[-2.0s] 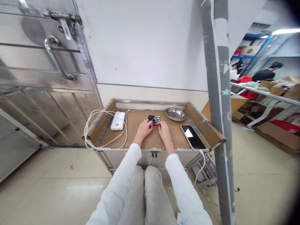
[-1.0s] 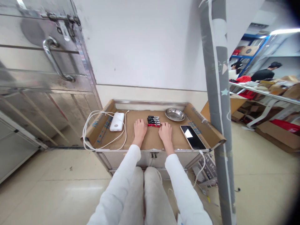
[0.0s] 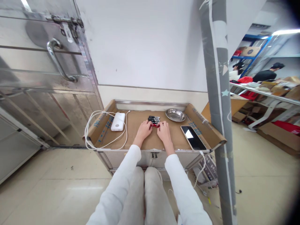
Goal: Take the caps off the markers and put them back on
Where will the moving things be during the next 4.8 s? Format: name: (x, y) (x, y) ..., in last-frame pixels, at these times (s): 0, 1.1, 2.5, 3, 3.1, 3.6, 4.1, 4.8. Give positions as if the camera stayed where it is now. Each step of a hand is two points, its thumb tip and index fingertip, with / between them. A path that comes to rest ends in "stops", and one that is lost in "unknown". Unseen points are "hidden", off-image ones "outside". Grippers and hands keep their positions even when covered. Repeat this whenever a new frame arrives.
red marker: (155, 125) (154, 125) (154, 127) (155, 125) (154, 125) (148, 124) (140, 121) (141, 121)
left hand: (150, 127)/(152, 126) (151, 124)/(152, 123) (155, 129)/(156, 127) (154, 126)/(156, 123) (153, 125)/(155, 123) (152, 125)/(153, 123) (140, 122)/(142, 122) (142, 123)/(142, 123)

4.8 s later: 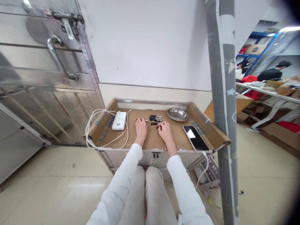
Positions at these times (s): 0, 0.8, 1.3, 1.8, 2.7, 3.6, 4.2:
left hand: (144, 122)/(144, 122) (154, 125)/(155, 126) (154, 127)/(155, 126) (154, 126)/(156, 127) (154, 125)/(156, 125) (154, 124)/(155, 120) (154, 126)/(155, 123)

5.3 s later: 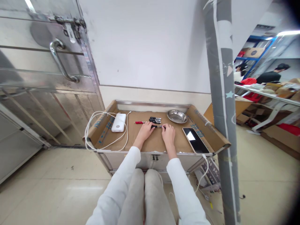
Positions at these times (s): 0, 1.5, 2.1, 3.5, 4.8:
black marker: (156, 127) (155, 125) (154, 125) (143, 123) (141, 123)
left hand: (154, 128)/(155, 126) (156, 126)/(153, 125) (155, 126)/(155, 125) (143, 124)/(144, 124) (153, 126)/(154, 126)
right hand: (164, 126)/(163, 127) (162, 125)/(160, 125) (162, 125)/(159, 124) (159, 129)/(157, 123) (156, 126)/(156, 126)

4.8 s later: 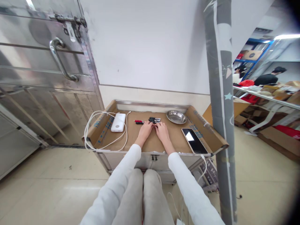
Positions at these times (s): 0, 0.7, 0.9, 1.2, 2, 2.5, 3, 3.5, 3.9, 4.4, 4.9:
black marker: (154, 123) (155, 124) (155, 125) (151, 123) (143, 122) (142, 124) stops
left hand: (152, 126)/(153, 126) (155, 128)/(155, 125) (153, 127)/(153, 126) (151, 125)/(151, 124) (144, 123)/(143, 122) (143, 126)/(143, 125) (146, 126)/(147, 124) (147, 126)/(148, 123) (152, 129)/(152, 129) (153, 126)/(154, 126) (154, 125)/(156, 125)
right hand: (156, 127)/(155, 126) (159, 126)/(158, 125) (161, 125)/(160, 124) (163, 124)/(161, 123) (158, 128)/(156, 121) (156, 127)/(153, 121) (157, 127)/(154, 121) (159, 126)/(157, 124) stops

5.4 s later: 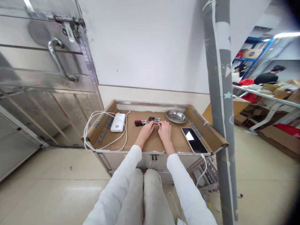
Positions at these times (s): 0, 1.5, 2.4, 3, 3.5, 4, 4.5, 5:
black marker: (154, 120) (157, 125) (150, 124) (143, 125) (141, 125) stops
left hand: (154, 125)/(157, 123) (157, 126)/(158, 125) (149, 126)/(151, 124) (143, 126)/(144, 124) (144, 127)/(144, 124) (148, 125)/(149, 124) (153, 125)/(153, 126) (152, 125)/(154, 126)

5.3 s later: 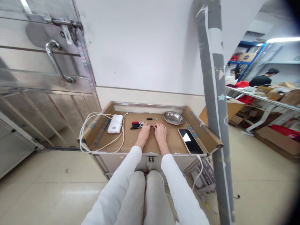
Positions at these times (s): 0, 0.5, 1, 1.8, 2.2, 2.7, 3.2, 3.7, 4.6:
black marker: (152, 119) (152, 119) (153, 119) (154, 128) (152, 124) (139, 125) (138, 128) stops
left hand: (149, 127)/(151, 128) (149, 127)/(152, 125) (151, 125)/(154, 120) (154, 129)/(154, 128) (151, 127)/(151, 126) (143, 126)/(143, 124) (142, 129)/(138, 125) (143, 129)/(138, 124) (152, 131)/(155, 129)
right hand: (156, 127)/(155, 127) (155, 128)/(154, 128) (157, 127)/(154, 127) (161, 125)/(158, 124) (159, 125)/(156, 124) (154, 131)/(153, 119) (154, 130)/(150, 126) (154, 130)/(150, 127) (156, 129)/(154, 127)

